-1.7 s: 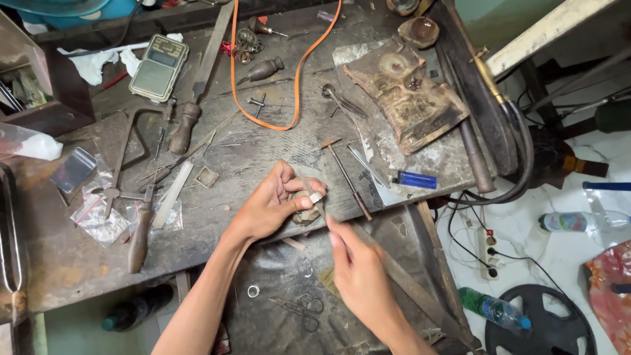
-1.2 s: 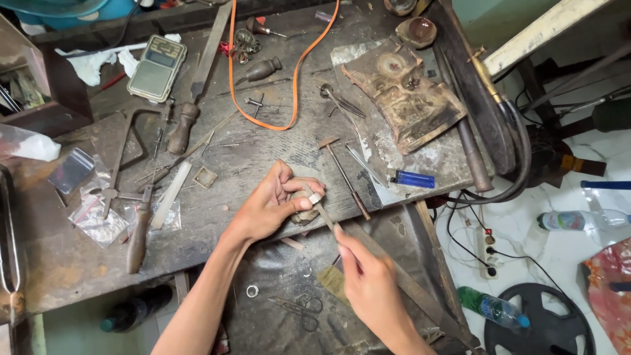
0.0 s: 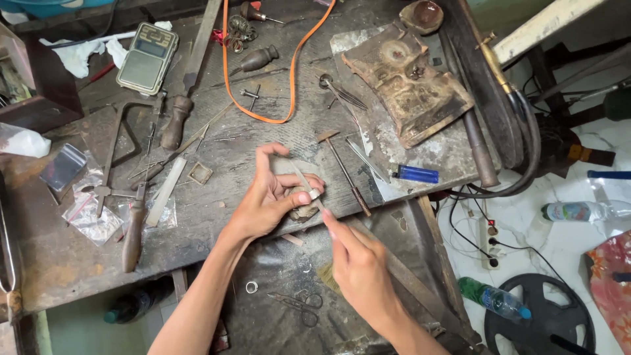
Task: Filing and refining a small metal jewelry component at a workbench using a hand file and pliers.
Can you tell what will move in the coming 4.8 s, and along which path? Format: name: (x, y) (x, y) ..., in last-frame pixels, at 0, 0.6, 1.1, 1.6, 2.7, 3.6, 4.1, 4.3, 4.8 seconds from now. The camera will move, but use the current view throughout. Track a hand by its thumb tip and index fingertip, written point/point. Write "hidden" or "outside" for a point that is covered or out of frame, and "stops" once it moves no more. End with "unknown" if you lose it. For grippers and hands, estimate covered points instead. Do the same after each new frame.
slim hand file with red handle end: (322, 208) (340, 235) (334, 224) (321, 204) (336, 234) (337, 235) (328, 216) (324, 214) (338, 238)
left hand: (310, 196)/(289, 162) (312, 198)/(292, 161) (311, 197)/(292, 165) (311, 198)/(291, 170) (307, 195)/(281, 177) (308, 196)/(279, 182) stops
right hand: (333, 235)/(324, 212) (354, 265)/(345, 240) (341, 246)/(334, 225) (331, 228)/(323, 211) (348, 257)/(336, 238) (347, 255)/(337, 234) (335, 236)/(328, 215) (334, 237)/(322, 220) (347, 255)/(335, 239)

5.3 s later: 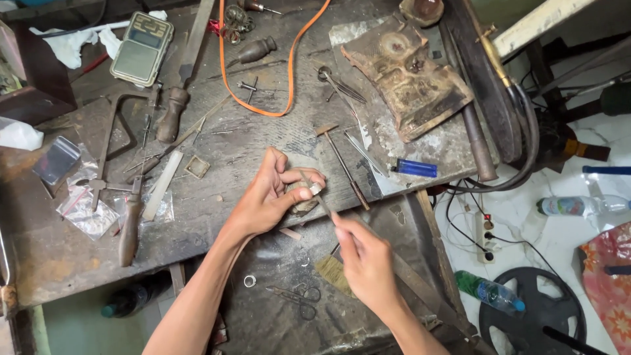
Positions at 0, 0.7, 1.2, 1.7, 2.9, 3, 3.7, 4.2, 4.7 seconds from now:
slim hand file with red handle end: (330, 214) (332, 216) (340, 229) (337, 230) (326, 202) (341, 228) (321, 192) (322, 201) (336, 228)
right hand: (338, 236)/(330, 218) (340, 242)/(334, 221) (348, 254)/(342, 231) (344, 255)/(337, 232) (337, 234)/(333, 209) (351, 253)/(346, 232) (333, 218)/(328, 196) (332, 230)/(324, 212) (348, 247)/(335, 232)

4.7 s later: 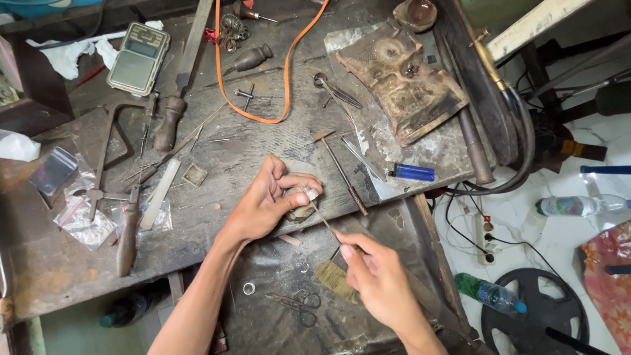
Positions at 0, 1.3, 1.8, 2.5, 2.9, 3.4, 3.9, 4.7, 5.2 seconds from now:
slim hand file with red handle end: (333, 233) (336, 232) (334, 234) (317, 200) (316, 201) (316, 206) (315, 200) (315, 201) (317, 205)
right hand: (345, 252)/(333, 237) (348, 257)/(339, 234) (347, 260)/(336, 238) (330, 229)/(323, 209) (326, 226)/(320, 206) (329, 234)/(319, 223) (330, 219)/(315, 208) (328, 218)/(315, 206) (330, 230)/(320, 215)

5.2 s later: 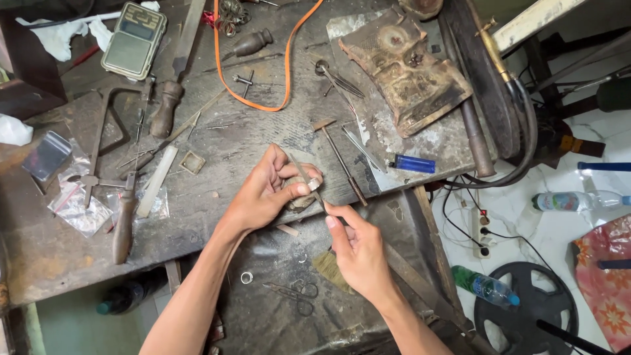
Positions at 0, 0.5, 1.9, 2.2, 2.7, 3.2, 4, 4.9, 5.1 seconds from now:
slim hand file with red handle end: (317, 196) (317, 192) (343, 218) (326, 199) (333, 210) (330, 210) (331, 206) (323, 199) (325, 202)
left hand: (307, 185)/(277, 176) (308, 185)/(278, 176) (305, 180)/(289, 170) (306, 180)/(287, 170) (303, 180)/(279, 165) (303, 180)/(276, 168) stops
right hand: (330, 222)/(320, 207) (327, 215)/(320, 196) (359, 246)/(352, 223) (342, 229)/(332, 202) (348, 239)/(339, 216) (343, 241)/(334, 215) (349, 235)/(339, 211) (337, 227)/(330, 205) (338, 229)/(332, 207)

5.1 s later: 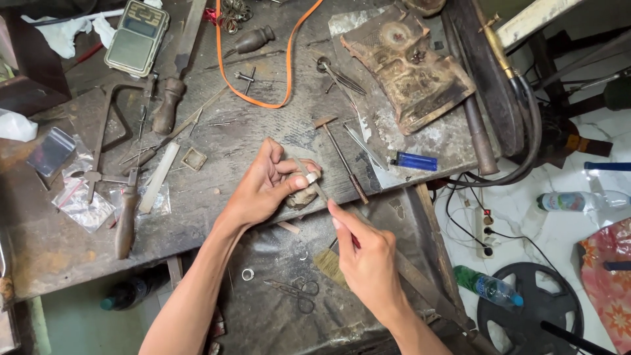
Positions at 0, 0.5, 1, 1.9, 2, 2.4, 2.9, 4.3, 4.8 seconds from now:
small silver ring: (312, 177) (312, 177) (312, 178) (325, 223) (326, 224) (329, 225) (327, 222) stops
slim hand file with red handle end: (325, 199) (321, 192) (327, 200) (373, 182) (374, 182) (374, 182) (369, 181) stops
left hand: (306, 178)/(276, 167) (304, 177)/(278, 168) (306, 178)/(276, 168) (317, 234)/(314, 213) (320, 235)/(314, 215) (320, 233)/(318, 219) (319, 233)/(315, 213) (319, 230)/(314, 208) (317, 229)/(318, 211)
right hand: (338, 226)/(331, 204) (334, 219)/(327, 195) (340, 230)/(332, 207) (329, 232)/(339, 214) stops

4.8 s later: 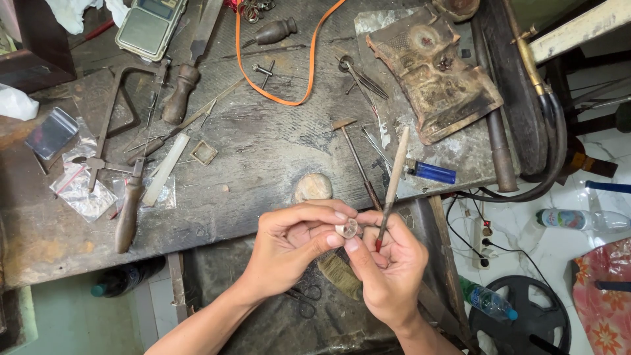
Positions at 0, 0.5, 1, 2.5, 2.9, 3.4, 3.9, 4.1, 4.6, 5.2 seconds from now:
small silver ring: (348, 229) (343, 219) (345, 226) (342, 221) (341, 223) (330, 210) (329, 213) (328, 214) (323, 205) (314, 190)
slim hand file with red handle end: (391, 190) (400, 192) (392, 198) (380, 194) (357, 218) (368, 181) (364, 172) (356, 169) stops
left hand: (339, 241)/(342, 223) (336, 233)/(337, 203) (337, 226)/(348, 217) (341, 233)/(343, 205) (337, 232)/(337, 205) (327, 221)/(322, 190) (328, 223)/(321, 188) (327, 224)/(321, 187) (325, 217)/(313, 180) (315, 200)/(306, 165)
right hand: (349, 238)/(355, 224) (350, 238)/(359, 223) (349, 239)/(353, 226) (342, 236)/(345, 229) (343, 234)/(343, 231) (372, 210)/(377, 196) (383, 189)/(378, 177) (378, 189)/(377, 175) (374, 190)/(379, 175) (368, 191)/(378, 174)

